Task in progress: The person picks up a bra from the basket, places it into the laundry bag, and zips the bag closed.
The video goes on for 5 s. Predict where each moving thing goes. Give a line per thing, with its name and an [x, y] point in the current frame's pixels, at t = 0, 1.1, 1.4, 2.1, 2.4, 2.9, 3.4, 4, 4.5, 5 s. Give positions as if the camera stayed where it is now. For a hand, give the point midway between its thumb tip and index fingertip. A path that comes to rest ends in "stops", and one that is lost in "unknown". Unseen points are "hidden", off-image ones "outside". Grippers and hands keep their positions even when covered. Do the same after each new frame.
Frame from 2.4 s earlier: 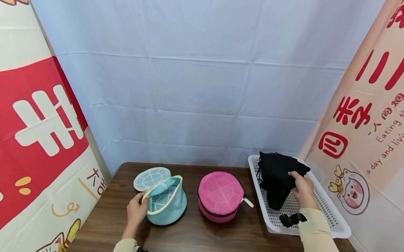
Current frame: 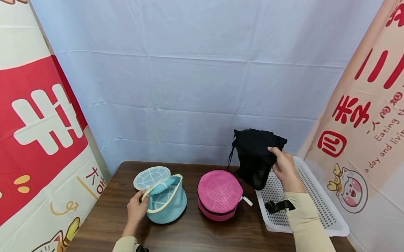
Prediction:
black bra: [255, 154] [234, 148] [229, 149] [211, 151] [203, 152] [190, 154] [185, 156] [177, 152] [169, 156] [165, 156]
right hand: [275, 145] [252, 139] [246, 139] [229, 141] [221, 143] [208, 146] [202, 150] [194, 147] [187, 150] [184, 151]

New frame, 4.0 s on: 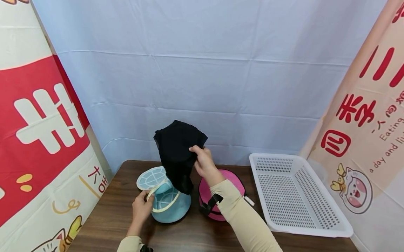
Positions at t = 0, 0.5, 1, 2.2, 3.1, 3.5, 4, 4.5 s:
black bra: [179, 152] [171, 156] [166, 155] [176, 172] [170, 178] [168, 181] [167, 184] [167, 187]
right hand: [196, 146] [189, 150] [185, 151] [195, 166] [188, 169] [186, 173] [184, 175] [184, 177]

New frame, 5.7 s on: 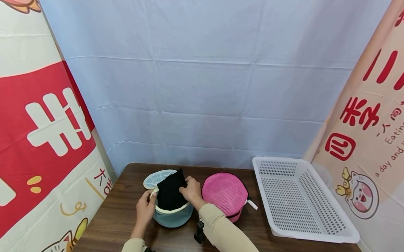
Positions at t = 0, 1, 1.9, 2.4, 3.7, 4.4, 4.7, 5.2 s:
black bra: [171, 192] [169, 196] [172, 198] [171, 198] [169, 201] [165, 206] [175, 207] [175, 207]
right hand: [188, 185] [184, 191] [190, 193] [189, 192] [175, 208] [177, 204] [180, 194] [181, 185]

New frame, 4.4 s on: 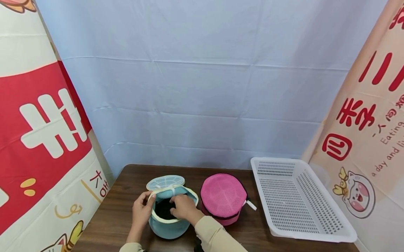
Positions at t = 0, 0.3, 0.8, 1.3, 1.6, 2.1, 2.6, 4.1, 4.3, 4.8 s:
black bra: [164, 209] [174, 210] stops
right hand: [176, 206] [178, 196] [179, 186] [183, 181] [185, 182] [185, 183] [185, 185] [193, 175] stops

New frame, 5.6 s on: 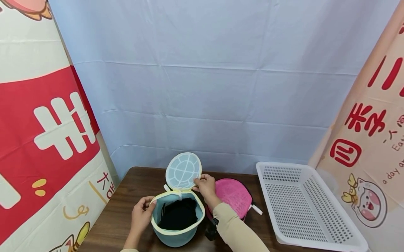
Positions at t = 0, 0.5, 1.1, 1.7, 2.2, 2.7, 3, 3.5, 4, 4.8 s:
right hand: [200, 179] [199, 176] [200, 178] [199, 180] [199, 181] [198, 185] [197, 187] [200, 188] [201, 191] [199, 187]

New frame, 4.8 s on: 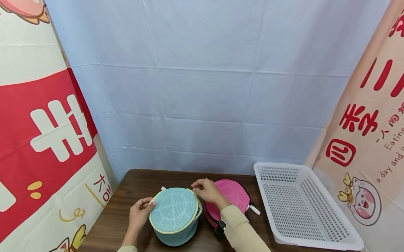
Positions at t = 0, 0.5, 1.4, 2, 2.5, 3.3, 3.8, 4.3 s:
left hand: [159, 200] [160, 201] [160, 201] [161, 196] [166, 192] [179, 189] [178, 193] [177, 193]

